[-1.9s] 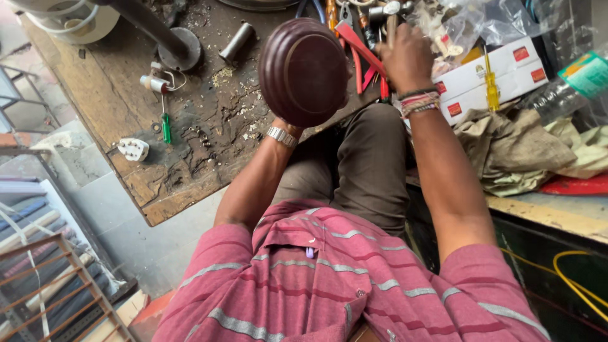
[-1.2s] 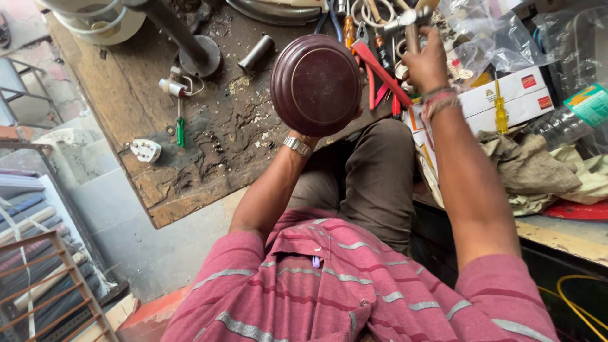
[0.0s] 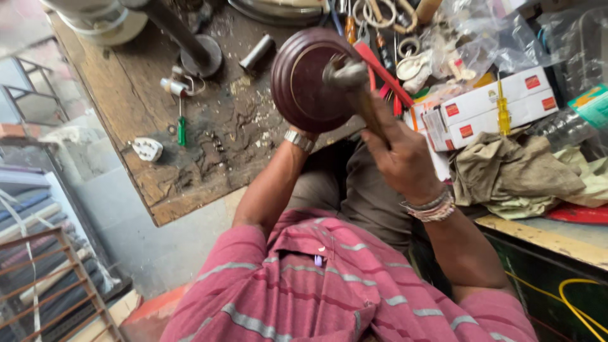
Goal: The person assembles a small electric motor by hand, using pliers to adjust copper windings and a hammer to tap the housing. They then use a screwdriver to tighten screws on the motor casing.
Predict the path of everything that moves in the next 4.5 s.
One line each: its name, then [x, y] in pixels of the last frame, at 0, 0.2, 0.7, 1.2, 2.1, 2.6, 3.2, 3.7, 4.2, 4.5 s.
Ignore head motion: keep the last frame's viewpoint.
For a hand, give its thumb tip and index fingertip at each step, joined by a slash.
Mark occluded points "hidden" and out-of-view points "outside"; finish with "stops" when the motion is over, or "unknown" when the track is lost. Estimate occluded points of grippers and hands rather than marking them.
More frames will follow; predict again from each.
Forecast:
wooden-handled hammer: [366, 105] [383, 121] [350, 108] [369, 99] [373, 121] [363, 114] [357, 114] [384, 82] [426, 58] [439, 73]
right hand: [369, 138]/[384, 95] [369, 135]/[377, 96] [358, 135]/[364, 95] [374, 127]/[388, 86] [372, 139]/[385, 104] [369, 138]/[377, 101] [366, 136]/[378, 101] [387, 109]/[397, 80] [426, 72]/[430, 56] [406, 82]/[406, 66]

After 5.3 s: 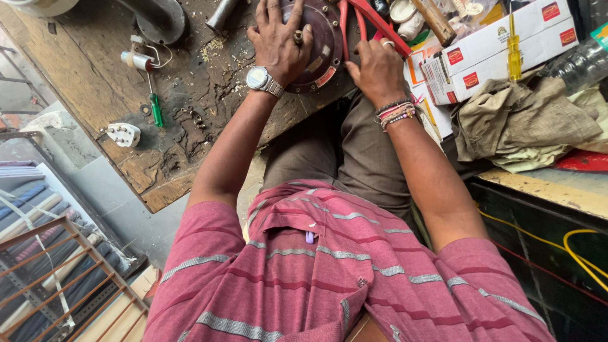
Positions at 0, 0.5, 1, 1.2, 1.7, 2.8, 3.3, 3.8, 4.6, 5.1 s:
yellow screwdriver: [514, 48] [514, 48] [514, 48] [514, 48] [535, 47] [347, 59] [344, 47] [349, 32] [369, 62] [351, 33]
left hand: [305, 29]/outside [308, 39]/outside [306, 34]/outside [304, 30]/outside [305, 24]/outside [305, 25]/outside [305, 24]/outside [302, 24]/outside [309, 35]/[310, 3] [308, 24]/outside
right hand: [348, 64]/[360, 53] [352, 60]/[363, 55] [358, 58]/[369, 53] [356, 47]/[364, 41] [463, 23]/outside [343, 68]/[351, 57] [333, 50]/[342, 41] [335, 41]/[345, 22] [363, 65]/[373, 57] [341, 37]/[354, 24]

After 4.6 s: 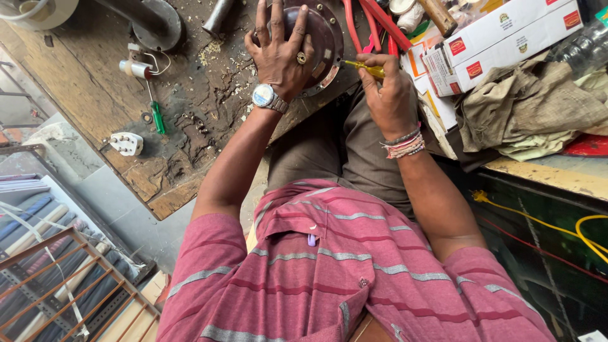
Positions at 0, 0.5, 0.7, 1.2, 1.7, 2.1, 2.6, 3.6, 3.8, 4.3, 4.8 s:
yellow screwdriver: [367, 67] [347, 37] [347, 29] [364, 39] [361, 52] hidden hidden [369, 41] [354, 67] [349, 69] [348, 70]
left hand: [305, 40]/[304, 7] [303, 29]/outside [304, 32]/[300, 1] [301, 28]/outside [303, 31]/[301, 1] stops
right hand: [361, 69]/[371, 61] [337, 41]/[349, 28] [338, 31]/[351, 15] [356, 35]/[369, 26] [352, 50]/[363, 44] [331, 52]/[340, 43] [329, 72]/[330, 68] [349, 53]/[370, 27] [340, 81]/[352, 53] [332, 81]/[344, 54] [332, 83]/[342, 56]

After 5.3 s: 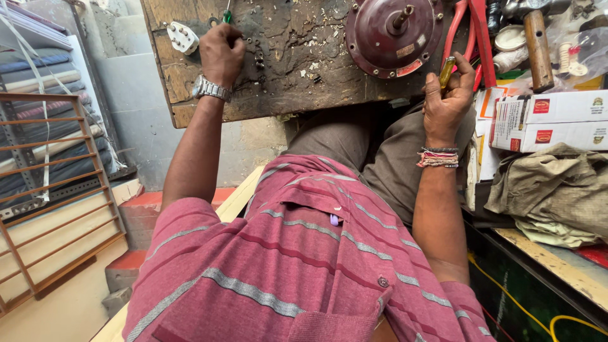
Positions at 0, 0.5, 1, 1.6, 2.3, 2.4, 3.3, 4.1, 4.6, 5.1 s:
yellow screwdriver: [447, 72] [442, 73] [429, 70] [457, 66] [453, 67] [445, 68] [462, 47] [448, 61] stops
small metal screw: hidden hidden hidden [429, 54] [427, 73] [423, 72] hidden hidden hidden hidden
left hand: [237, 35]/[239, 35] [243, 42]/[241, 49] [326, 28]/[326, 28] [424, 57]/[428, 49] [422, 70]/[432, 55] [423, 67]/[436, 45] [401, 71]/outside stops
right hand: [429, 74]/[455, 54] [426, 76]/[451, 56] [416, 66]/[427, 56] [440, 56]/[444, 54] [427, 78]/[440, 72] [424, 77]/[440, 69] [441, 48]/[444, 62] [439, 59]/[447, 51] stops

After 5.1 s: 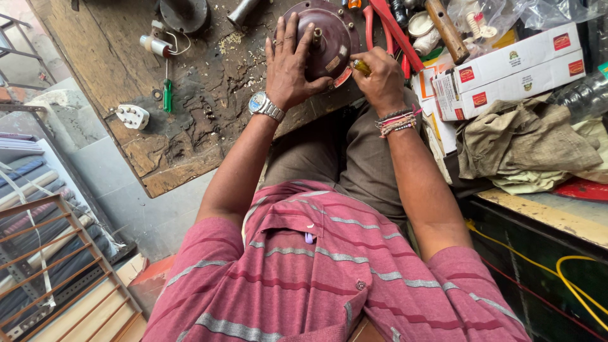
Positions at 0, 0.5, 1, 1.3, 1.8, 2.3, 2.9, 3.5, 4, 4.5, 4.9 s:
yellow screwdriver: [361, 66] [357, 69] [363, 71] [361, 71] [360, 70] [360, 71] [346, 81] [327, 90] [320, 95] [313, 99] [313, 98]
small metal screw: hidden hidden hidden hidden hidden hidden hidden [300, 85] [300, 86] [299, 93] [300, 100]
left hand: [328, 85]/[310, 24] [319, 87]/[297, 30] [190, 120]/[188, 117] [196, 117]/[195, 115] [190, 117]/[192, 119] [196, 115]/[194, 114] [200, 118]/[191, 119] [300, 81]/[298, 84] [296, 86]/[297, 84] [294, 90]/[300, 82] [295, 95]/[300, 86]
right hand: [352, 65]/[356, 57] [343, 68]/[349, 58] [348, 64]/[353, 57] [348, 66]/[350, 60] [346, 66]/[350, 60] [346, 66]/[351, 61] [337, 71]/[339, 64] [303, 89]/[302, 82] [304, 89]/[304, 80] [300, 97]/[300, 87] [300, 106]/[307, 95]

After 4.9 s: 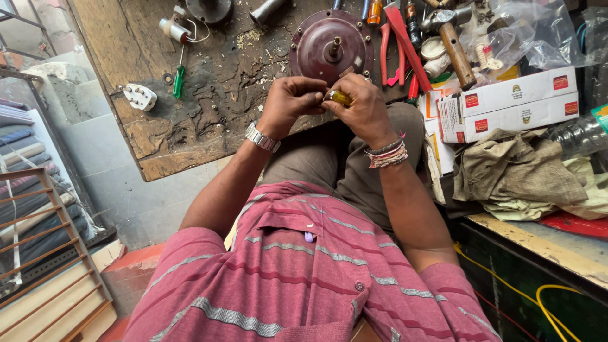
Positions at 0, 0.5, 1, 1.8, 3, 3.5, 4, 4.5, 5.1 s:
yellow screwdriver: [338, 97] [333, 91] [343, 82] [371, 86] stops
left hand: [319, 92]/[325, 84] [320, 87]/[324, 78] [309, 64]/[313, 56] [297, 84]/[282, 56] [300, 83]/[298, 76] [299, 81]/[293, 72] [298, 80]/[295, 75] [303, 84]/[301, 84] [197, 103]/[195, 97]
right hand: [325, 102]/[333, 92] [325, 94]/[334, 86] [337, 86]/[343, 71] [368, 80]/[370, 70] [365, 83]/[368, 72] stops

